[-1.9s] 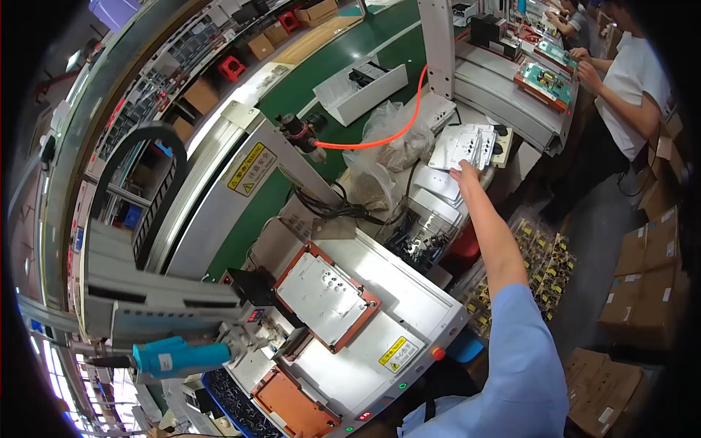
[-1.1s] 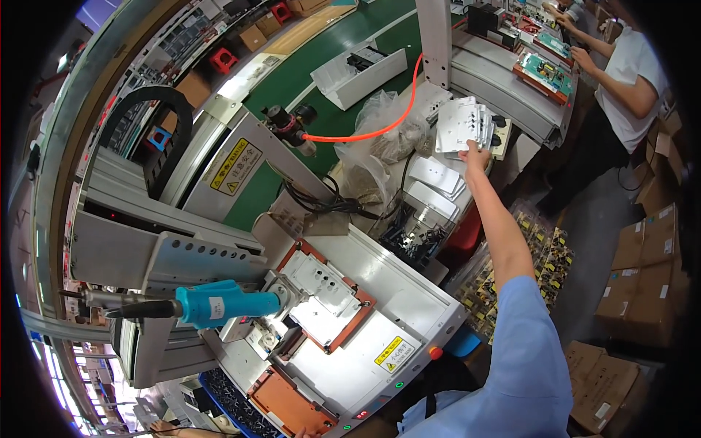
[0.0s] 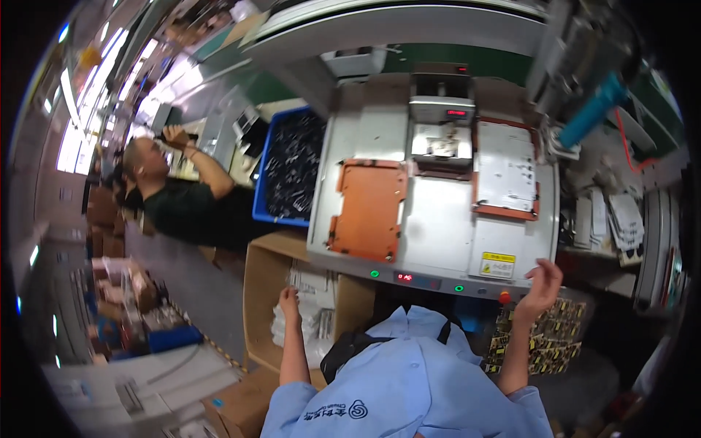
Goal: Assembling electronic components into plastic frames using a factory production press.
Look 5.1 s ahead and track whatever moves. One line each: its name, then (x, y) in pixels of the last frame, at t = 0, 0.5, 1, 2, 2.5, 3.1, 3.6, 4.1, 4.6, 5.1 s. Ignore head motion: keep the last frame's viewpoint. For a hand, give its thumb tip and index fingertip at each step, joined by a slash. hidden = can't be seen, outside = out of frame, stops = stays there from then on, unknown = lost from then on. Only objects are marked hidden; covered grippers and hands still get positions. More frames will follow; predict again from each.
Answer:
white finned housing panel: (313, 280) (313, 280) (313, 266) (248, 322) (289, 353) (315, 349) (325, 324) (269, 317) (228, 321) (222, 319)
left hand: (292, 288)/(292, 286) (337, 316)/(334, 313) (330, 271)/(337, 272) (259, 338)/(233, 287) outside (214, 353)/(263, 346) (250, 310)/(275, 283) (315, 297)/(318, 276) (270, 321)/(274, 310) (266, 330)/(273, 319)
right hand: (540, 270)/(542, 261) (390, 318)/(377, 317) (394, 327)/(383, 323) (328, 317)/(329, 294) (371, 332)/(371, 314) (385, 326)/(383, 311) (402, 311)/(399, 293) (344, 297)/(343, 287) (317, 184)/(318, 181) (320, 182)/(320, 179)

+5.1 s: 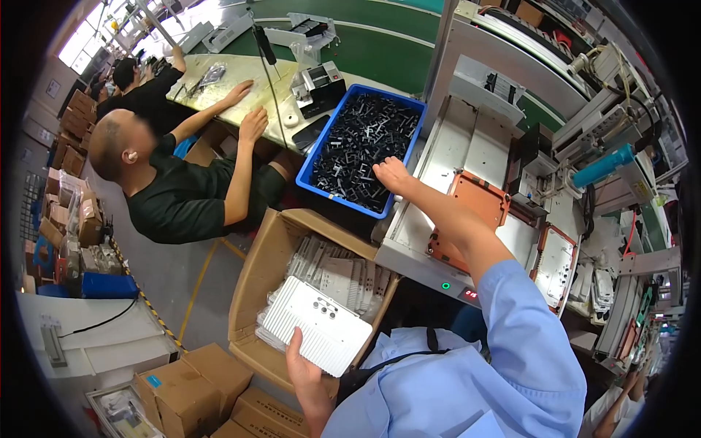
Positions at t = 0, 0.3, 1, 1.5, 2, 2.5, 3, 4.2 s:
white finned housing panel: (317, 325) (330, 305) (459, 291) (480, 285) (483, 292) (515, 292) (455, 278) (509, 282)
small black plastic insert: hidden (377, 180) (507, 265) (513, 276) (516, 294) (521, 283) (455, 267) hidden
small white cover plate: (590, 284) (590, 284) (590, 284) (590, 284) (590, 284) (590, 284) (578, 277) (519, 275)
left hand: (297, 331)/(300, 316) (313, 310)/(307, 295) (447, 300)/(431, 272) (469, 298)/(456, 266) (461, 301)/(461, 264) (503, 290)/(493, 261) (449, 263)/(435, 258) (492, 286)/(482, 261)
right hand: (379, 175)/(381, 173) (375, 168)/(377, 168) (511, 272)/(513, 259) (516, 290)/(522, 278) (518, 308)/(518, 289) (562, 307)/(564, 285) (571, 288)/(584, 287) (506, 311)/(535, 286)

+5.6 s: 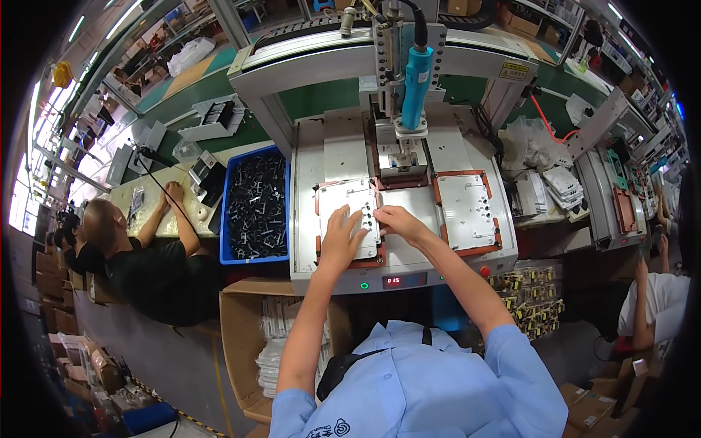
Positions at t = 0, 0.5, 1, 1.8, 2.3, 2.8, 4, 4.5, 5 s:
left hand: (364, 231)/(360, 211) (365, 238)/(362, 218) (363, 235)/(361, 214) (371, 236)/(365, 215) (342, 254)/(329, 242) (325, 268)/(322, 263) (345, 321)/(358, 307) outside (375, 319)/(364, 298)
right hand: (372, 213)/(371, 219) (375, 217)/(388, 223) (398, 259)/(397, 259) (386, 262)/(391, 258) (385, 258)/(388, 254) (382, 264)/(384, 259) (379, 177)/(375, 167) (378, 178)/(373, 173) (371, 177)/(371, 172)

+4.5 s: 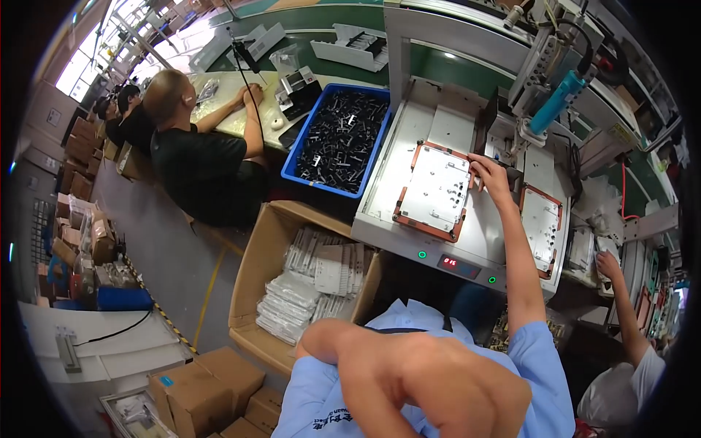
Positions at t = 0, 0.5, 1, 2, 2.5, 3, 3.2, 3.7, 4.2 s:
white finned housing panel: (541, 229) (541, 229) (541, 229) (541, 229) (528, 232) (540, 223) (567, 218) (608, 262) (602, 264)
left hand: outside (414, 291)/(413, 267) (408, 286)/(413, 257) (507, 255)/(501, 233) (500, 243)/(494, 228) (513, 235)/(504, 220) (537, 228)/(534, 209) (467, 263)/(470, 260) (326, 287)/(328, 289)
right hand: (475, 162)/(471, 156) (468, 159)/(469, 154) (480, 224)/(479, 212) (545, 264)/(549, 259) (549, 205)/(550, 211) (548, 241)/(554, 237) (563, 258)/(561, 249) (604, 267)/(598, 271) (590, 276)/(589, 277)

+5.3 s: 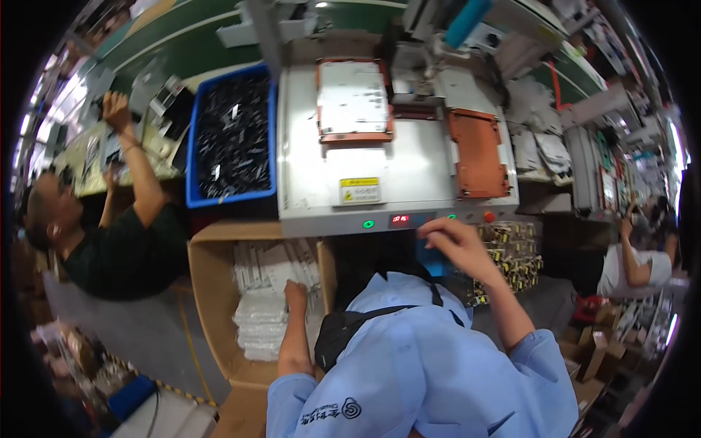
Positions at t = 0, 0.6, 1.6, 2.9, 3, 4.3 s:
white finned housing panel: (287, 276) (256, 273) (252, 277) (297, 191) (312, 181) (349, 203)
small black plastic insert: hidden hidden hidden (350, 159) (374, 155) (376, 196)
left hand: (300, 285)/(293, 285) (273, 280)/(265, 278) (274, 276)/(264, 277) (320, 246)/(293, 232) (337, 241)/(309, 224) (360, 248)/(349, 223)
right hand: (432, 237)/(422, 233) (408, 242)/(399, 240) (320, 218)/(312, 216) (354, 176)/(358, 163) (377, 172)/(382, 161) (504, 162)/(510, 163)

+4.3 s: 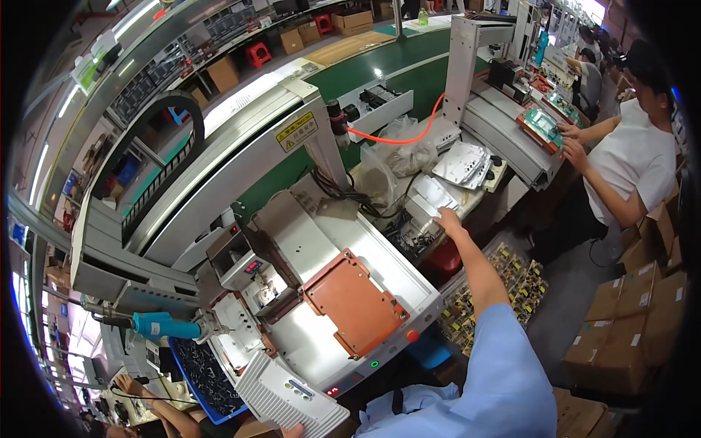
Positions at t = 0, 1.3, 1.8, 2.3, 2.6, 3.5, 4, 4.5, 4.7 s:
white finned housing panel: (289, 399) (301, 387) (304, 383) (319, 402) (302, 411) (344, 380) (356, 300) stops
small black plastic insert: (300, 388) (311, 378) hidden hidden hidden hidden hidden hidden hidden
small white cover plate: (436, 195) (442, 180) (344, 375) (329, 404) (317, 403) hidden hidden hidden hidden
left hand: (304, 430)/(291, 416) (311, 422)/(295, 401) (322, 408)/(300, 389) (323, 424)/(311, 400) (321, 429)/(307, 405) (329, 386)/(338, 377) (329, 314)/(351, 299) (367, 308)/(357, 293) (370, 311)/(357, 294)
right hand: (432, 218)/(439, 211) (443, 192)/(440, 189) (360, 363)/(347, 347) (310, 401)/(298, 385) (300, 396)/(290, 367) (386, 352)/(368, 346) (386, 288)/(381, 273) (383, 279)/(386, 273) (379, 273)/(385, 270)

